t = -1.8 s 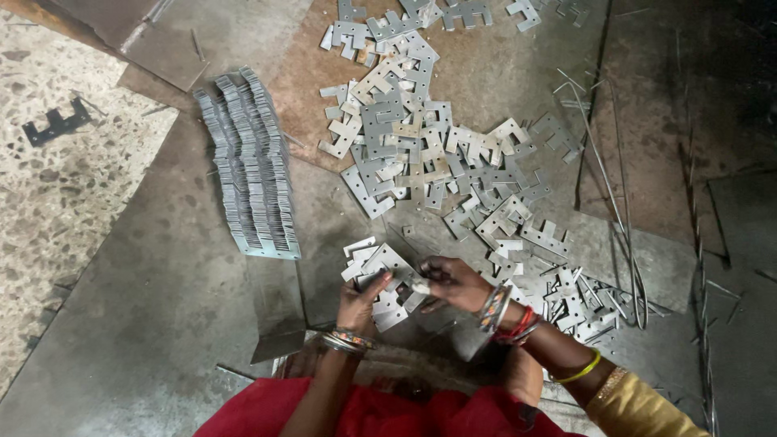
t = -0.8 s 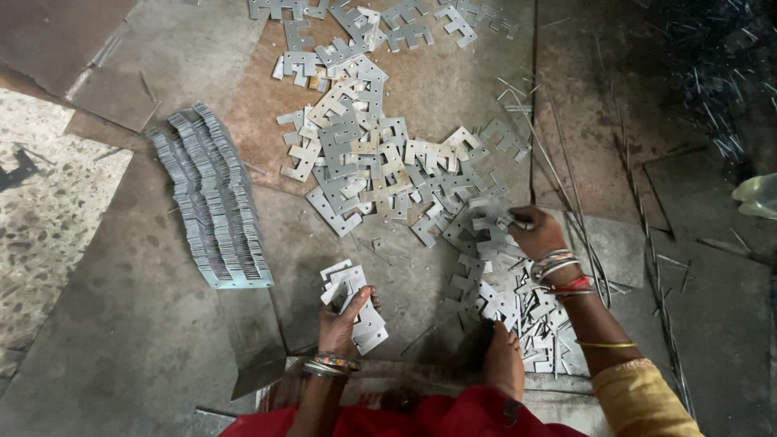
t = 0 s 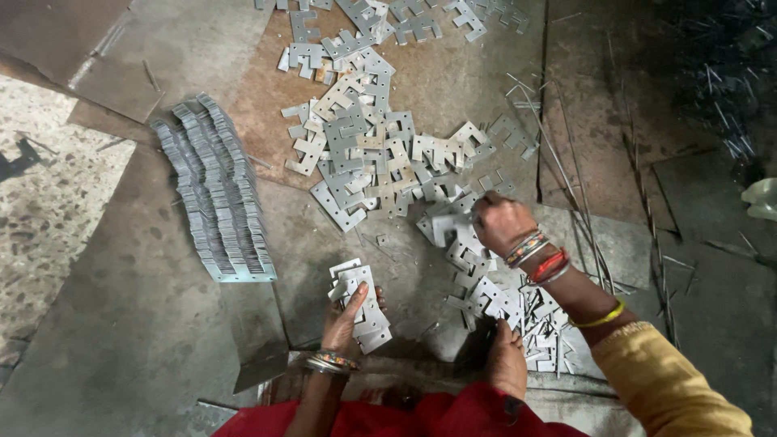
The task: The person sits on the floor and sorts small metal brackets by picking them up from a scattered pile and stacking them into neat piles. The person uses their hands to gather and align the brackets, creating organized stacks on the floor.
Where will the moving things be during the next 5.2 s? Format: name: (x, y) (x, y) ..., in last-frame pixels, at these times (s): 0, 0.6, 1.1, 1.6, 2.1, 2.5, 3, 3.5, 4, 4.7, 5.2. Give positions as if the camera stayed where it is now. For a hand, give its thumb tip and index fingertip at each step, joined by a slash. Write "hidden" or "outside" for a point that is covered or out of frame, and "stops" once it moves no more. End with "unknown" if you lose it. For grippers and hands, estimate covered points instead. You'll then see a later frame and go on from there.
bundle of E-shaped metal plates: (361, 305) (353, 308) (354, 312) (354, 315) (353, 318) (339, 324) (339, 321) (344, 321) (327, 265) (328, 257) (314, 259)
left hand: (365, 285)/(366, 280) (313, 285)/(362, 283) (323, 287)/(362, 284) (325, 291)/(362, 290) (323, 293)/(360, 293) (316, 308)/(354, 311) (317, 303)/(355, 309) (320, 302)/(361, 311) (301, 248)/(337, 247) (306, 243)/(336, 245) (312, 243)/(325, 243)
right hand: (476, 218)/(479, 213) (470, 294)/(471, 282) (508, 287)/(500, 272) (493, 280)/(477, 265) (468, 265)/(458, 251) (387, 162)/(390, 132) (405, 184)/(388, 173) (352, 144)/(325, 132) (381, 162)/(360, 140) (408, 175)/(374, 166) (426, 198)/(418, 176)

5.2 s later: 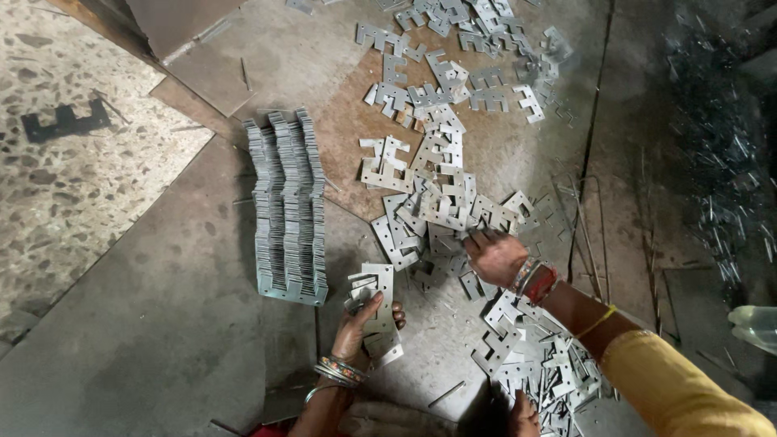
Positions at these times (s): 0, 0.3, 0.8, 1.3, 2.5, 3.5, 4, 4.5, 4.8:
left hand: (381, 294)/(387, 294) (367, 289)/(392, 292) (376, 298)/(383, 294) (372, 289)/(396, 294) (370, 286)/(392, 294) (381, 292)/(396, 291) (389, 297)/(403, 302) (387, 296)/(397, 296) (389, 297)/(396, 297)
right hand: (476, 263)/(472, 240) (452, 260)/(443, 234) (476, 213)/(468, 202) (431, 243)/(451, 223) (516, 271)/(520, 250) (467, 264)/(450, 249) (451, 232)/(427, 213) (501, 247)/(502, 244) (474, 208)/(478, 192)

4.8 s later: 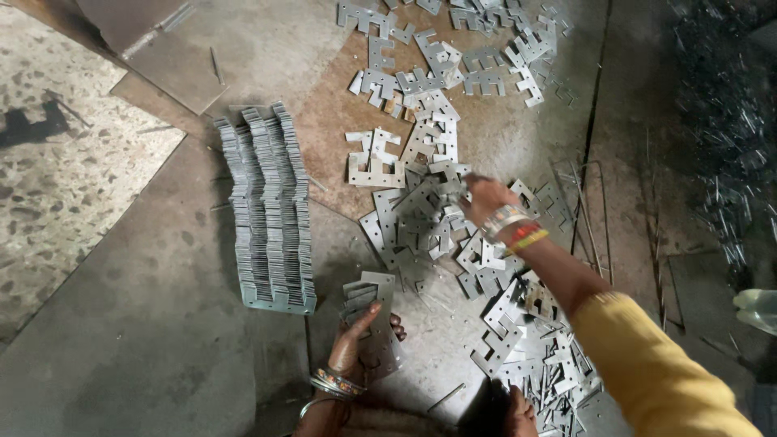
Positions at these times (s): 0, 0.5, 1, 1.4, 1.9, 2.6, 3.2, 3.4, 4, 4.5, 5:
bundle of E-shaped metal plates: (374, 320) (374, 319) (376, 322) (370, 324) (366, 318) (374, 317) (387, 356) (396, 377) (392, 395) (386, 412) (385, 401)
left hand: (377, 305)/(385, 304) (365, 302)/(386, 303) (363, 300)/(381, 302) (360, 300)/(382, 305) (343, 293)/(378, 297) (378, 315)/(374, 300) (406, 352)/(396, 337) (414, 368)/(410, 358) (383, 380)/(396, 374) (370, 387)/(391, 382) (365, 376)/(390, 371)
right hand: (467, 206)/(471, 189) (448, 244)/(438, 238) (466, 277)/(455, 266) (439, 215)/(417, 201) (443, 253)/(432, 253) (445, 269)/(435, 247) (457, 349)/(448, 329) (518, 341)/(514, 319) (491, 274)/(511, 263) (465, 314)/(470, 309) (460, 328)/(438, 305)

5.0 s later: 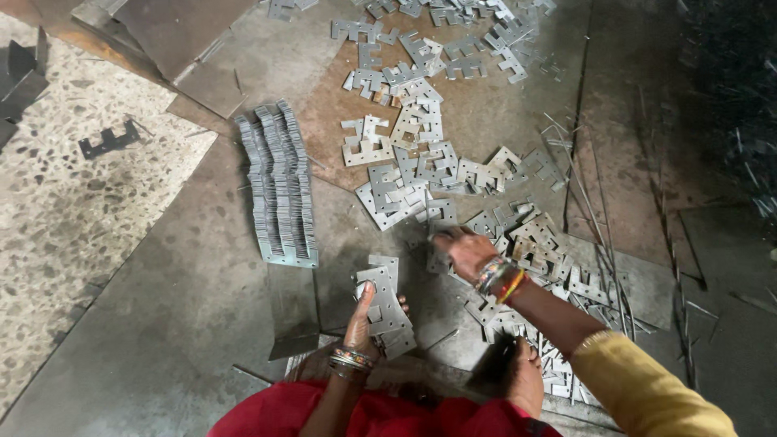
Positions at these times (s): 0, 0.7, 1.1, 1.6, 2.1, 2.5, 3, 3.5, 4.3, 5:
E-shaped metal plate: hidden hidden hidden (445, 220) (428, 227) (386, 328) hidden hidden hidden hidden
E-shaped metal plate: hidden hidden hidden hidden hidden (470, 255) (447, 244) hidden hidden hidden
right hand: (449, 254)/(430, 239) (442, 207)/(438, 206) (440, 55)/(448, 34) (465, 227)/(472, 217) (439, 225)/(440, 216) (481, 257)/(453, 251) (465, 242)/(456, 227) (451, 256)/(446, 242) (450, 254)/(434, 241) (397, 214)/(406, 184)

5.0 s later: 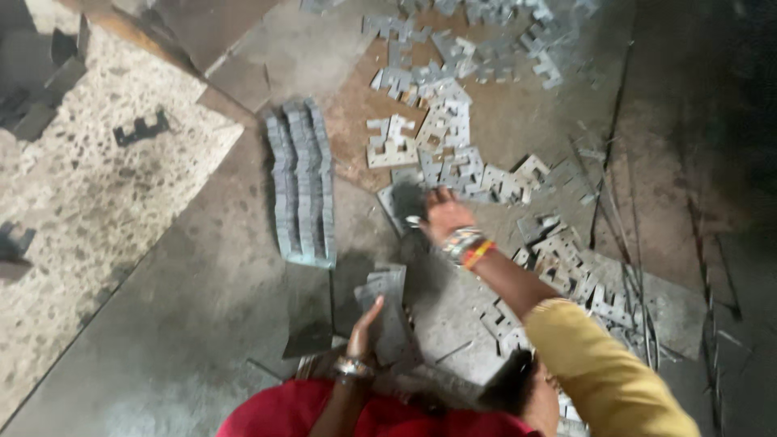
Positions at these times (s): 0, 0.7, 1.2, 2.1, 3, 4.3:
left hand: (371, 302)/(390, 304) (371, 300)/(390, 298) (366, 297)/(388, 294) (361, 293)/(388, 291) (361, 297)/(384, 298) (369, 295)/(380, 288)
right hand: (415, 223)/(427, 193) (464, 261)/(460, 236) (448, 268)/(443, 248) (437, 281)/(424, 265) (438, 243)/(435, 234) (454, 252)/(452, 229)

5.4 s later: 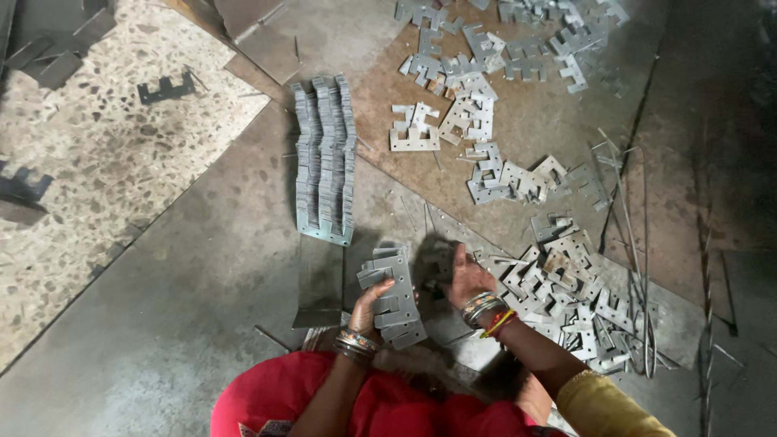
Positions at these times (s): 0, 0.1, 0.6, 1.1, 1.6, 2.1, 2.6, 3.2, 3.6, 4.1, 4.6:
bundle of E-shaped metal plates: (392, 295) (389, 297) (400, 295) (422, 301) (416, 292) (418, 295) (425, 303) (433, 300) (440, 303) (400, 269) (335, 260)
left hand: (388, 282)/(403, 279) (386, 285)/(401, 281) (413, 299)/(409, 289) (426, 321)/(412, 280) (369, 254)/(397, 264) (381, 262)/(407, 252) (395, 272)/(411, 259) (424, 286)/(421, 268) (429, 316)/(431, 281) (417, 288)/(389, 260) (330, 287)/(339, 241)
right hand: (443, 282)/(460, 244) (452, 277)/(459, 247) (455, 294)/(461, 255) (437, 317)/(438, 281) (430, 317)/(437, 264) (431, 316)/(442, 264) (443, 325)/(450, 270) (439, 329)/(451, 274) (452, 329)/(465, 278) (460, 330)/(470, 283) (459, 333)/(465, 287)

